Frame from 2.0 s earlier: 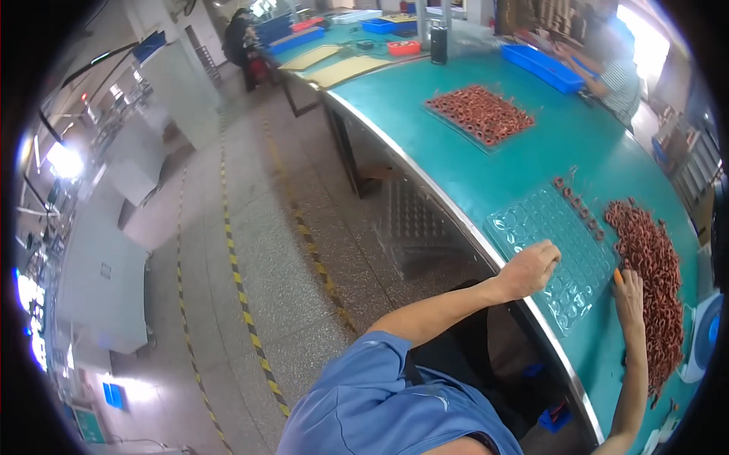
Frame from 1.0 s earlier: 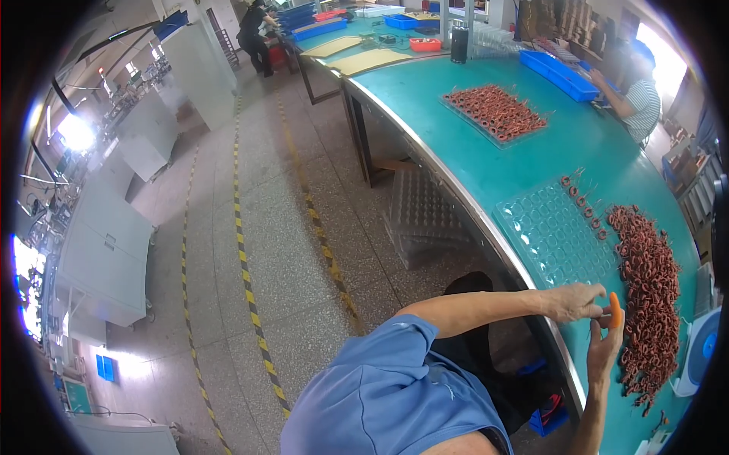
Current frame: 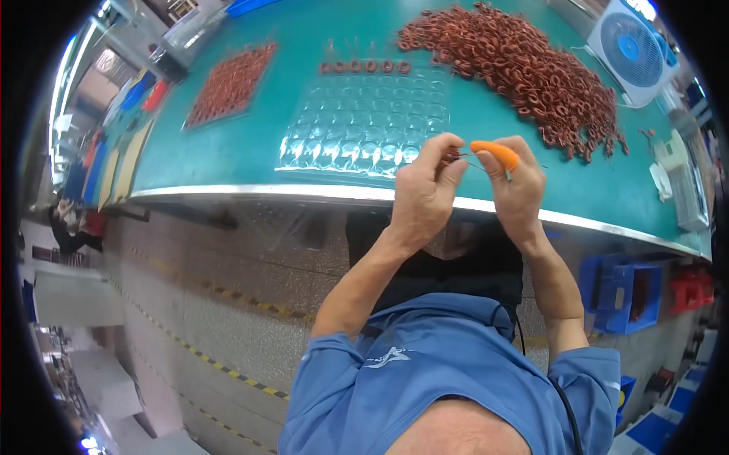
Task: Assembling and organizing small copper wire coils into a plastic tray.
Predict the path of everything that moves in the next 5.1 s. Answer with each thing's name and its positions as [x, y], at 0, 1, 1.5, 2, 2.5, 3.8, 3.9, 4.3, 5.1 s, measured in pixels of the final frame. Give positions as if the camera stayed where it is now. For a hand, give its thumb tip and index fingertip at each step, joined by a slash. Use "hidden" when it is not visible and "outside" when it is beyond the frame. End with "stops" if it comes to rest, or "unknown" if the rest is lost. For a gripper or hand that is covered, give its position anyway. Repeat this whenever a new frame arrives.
copper wire coil: [451, 156] [446, 171] [433, 167] [443, 180] [439, 200] [458, 213] [456, 214] [447, 205] [450, 205]
left hand: [462, 162]/[461, 144] [452, 176]/[455, 161] [439, 173]/[441, 151] [452, 184]/[449, 161] [450, 201]/[448, 191] [455, 209]/[463, 217] [455, 210]/[462, 214] [453, 206]/[445, 192] [447, 212]/[453, 197]
right hand: [480, 154]/[481, 146] [484, 158]/[473, 160] [473, 177]/[457, 160] [495, 154]/[468, 165] [482, 162]/[465, 171] [498, 172]/[473, 187] [492, 167]/[470, 184] [464, 196]/[457, 206] [472, 193]/[467, 205]

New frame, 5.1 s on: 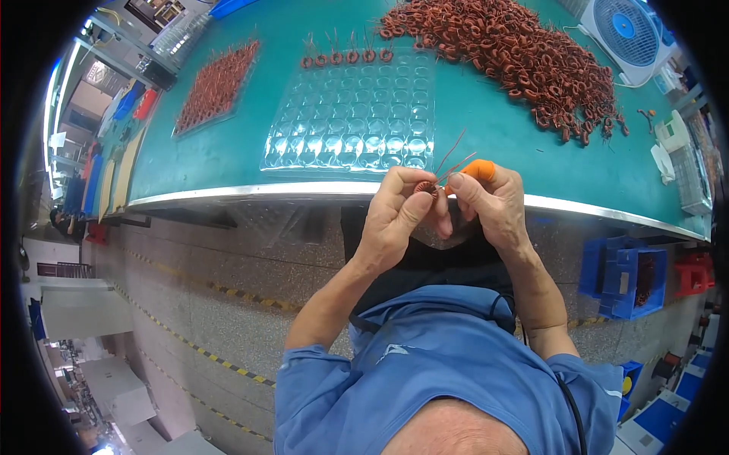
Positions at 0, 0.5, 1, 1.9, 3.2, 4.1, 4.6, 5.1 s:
copper wire coil: [425, 190] [409, 179] [389, 45] [404, 49] stops
copper wire coil: hidden hidden hidden hidden [531, 94] [475, 130] [477, 138] [468, 138]
left hand: [426, 198]/[434, 181] [417, 181]/[421, 173] [385, 145]/[373, 122] [405, 181]/[406, 143] [454, 143]/[438, 104] [491, 132]/[484, 113] [489, 141]/[486, 129] [482, 135]/[482, 140]
right hand: [454, 177]/[451, 190] [437, 169]/[435, 164] [413, 31]/[413, 30] [539, 126]/[546, 112] [548, 87]/[544, 78] [508, 139]/[520, 130] [507, 149]/[508, 143] [501, 122]/[490, 134]

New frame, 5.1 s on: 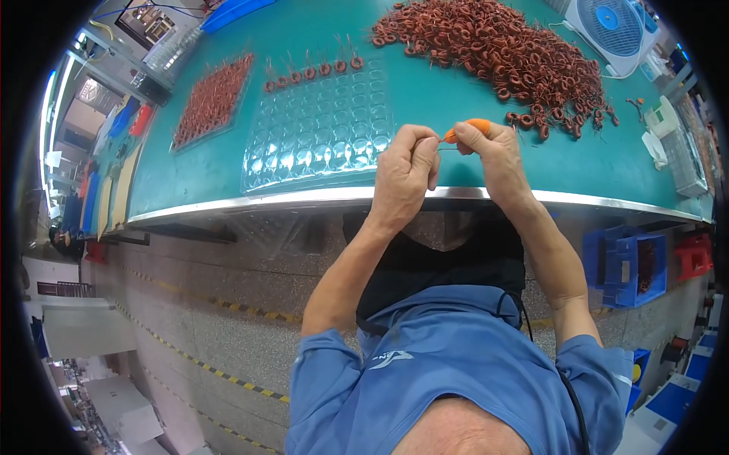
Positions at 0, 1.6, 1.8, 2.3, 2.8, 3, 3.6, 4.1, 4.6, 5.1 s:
copper wire coil: [424, 144] [428, 173] [428, 170] [434, 170] [434, 160] [437, 168] [426, 172] [425, 177] [432, 181] [432, 186]
left hand: [435, 141]/[438, 146] [441, 174]/[445, 168] [441, 171]/[442, 166] [438, 166]/[451, 172] [440, 160]/[435, 143] [448, 177]/[445, 156] [426, 164]/[433, 157] [427, 169]/[436, 175] [419, 176]/[432, 185] [426, 175]/[440, 182]
right hand: [456, 125]/[448, 137] [468, 141]/[461, 152] [460, 155]/[459, 155] [467, 147]/[460, 141] [461, 148]/[453, 160] [458, 151]/[451, 165] [448, 152]/[443, 159] [453, 151]/[438, 153] [471, 155]/[443, 151] [462, 168]/[445, 167]

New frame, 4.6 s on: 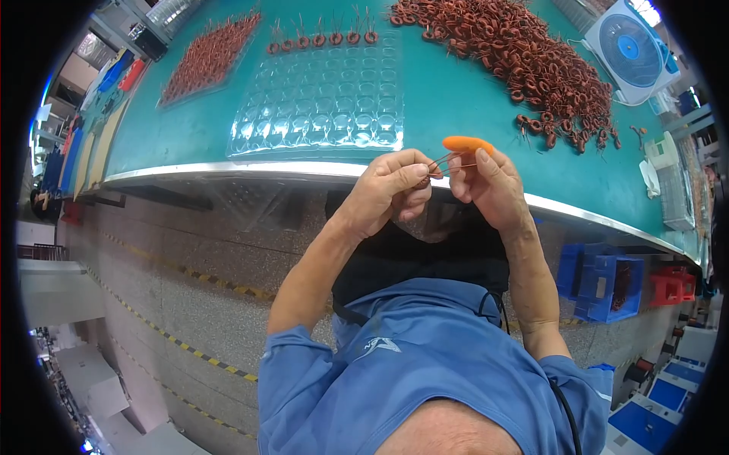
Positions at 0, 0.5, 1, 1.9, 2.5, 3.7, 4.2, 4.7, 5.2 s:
copper wire coil: [431, 171] [431, 175] [432, 176] [414, 173] [413, 163] [387, 38] stops
copper wire coil: [522, 119] [522, 119] [522, 119] [522, 119] [522, 119] [522, 119] [516, 124] [471, 137] [454, 165]
left hand: [425, 162]/[435, 174] [433, 162]/[445, 171] [439, 177]/[442, 174] [425, 177]/[425, 161] [417, 165]/[410, 144] [377, 132]/[372, 114] [382, 130]/[379, 116] [480, 143]/[478, 125] [473, 182]/[481, 149]
right hand: [481, 149]/[451, 140] [470, 161]/[451, 158] [458, 158]/[439, 158] [452, 162]/[447, 152] [428, 146]/[435, 128] outside [520, 135]/[517, 118] [485, 147]/[486, 115] [489, 147]/[465, 149]

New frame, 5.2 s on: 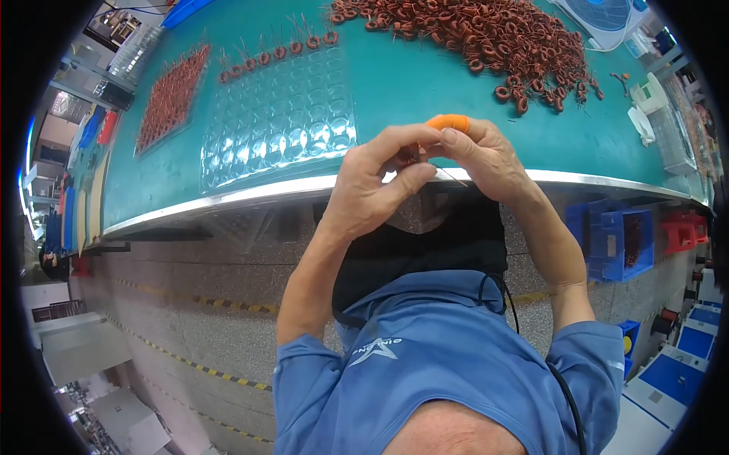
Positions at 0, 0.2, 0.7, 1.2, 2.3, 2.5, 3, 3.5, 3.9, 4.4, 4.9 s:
copper wire coil: [406, 157] [413, 159] [387, 148] [373, 150] [368, 147] [375, 154] [384, 170] [407, 196] [409, 185] [393, 180] [402, 189]
left hand: [431, 170]/[433, 134] [427, 171]/[430, 138] [410, 154]/[402, 134] [393, 151]/[391, 137] [384, 152]/[376, 133] [393, 161]/[383, 140] [396, 170]/[403, 157] [425, 200]/[437, 179] [425, 193]/[432, 172] [410, 185]/[418, 172] [419, 191]/[426, 188]
right hand: [442, 129]/[419, 137] [438, 135]/[428, 134] [420, 147]/[426, 136] [418, 120]/[400, 128] [410, 136]/[394, 152] [425, 128]/[414, 153] [428, 141]/[414, 140] [459, 169]/[447, 154] [468, 152]/[446, 153] [461, 149]/[435, 155] [452, 150]/[436, 164]

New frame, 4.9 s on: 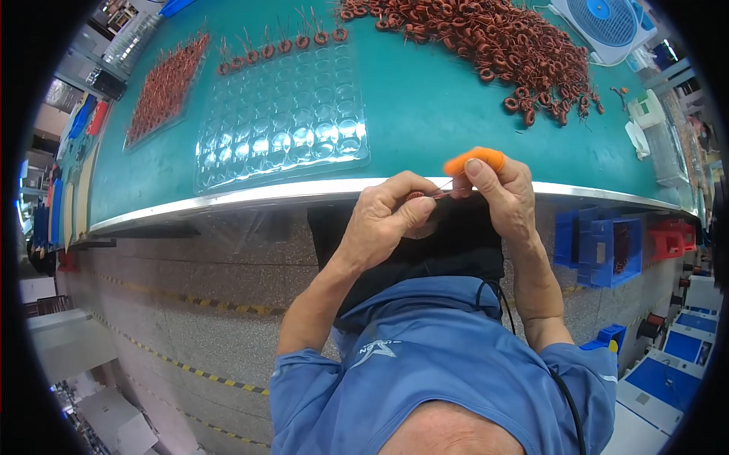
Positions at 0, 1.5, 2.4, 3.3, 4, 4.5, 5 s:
copper wire coil: [418, 199] [444, 183] [330, 29] [343, 44] stops
copper wire coil: [511, 104] [511, 104] hidden [512, 105] [433, 118] [442, 144] [446, 149]
left hand: [433, 201]/[438, 198] [441, 188]/[443, 171] [350, 138]/[334, 115] [346, 136]/[345, 125] [423, 107]/[437, 111] [457, 156]/[445, 128] [459, 158]/[455, 132]
right hand: [470, 162]/[450, 174] [467, 169]/[455, 177] [341, 20]/[341, 17] [515, 114]/[512, 96] [437, 137]/[435, 108] [451, 116]/[434, 125] [466, 120]/[441, 127]

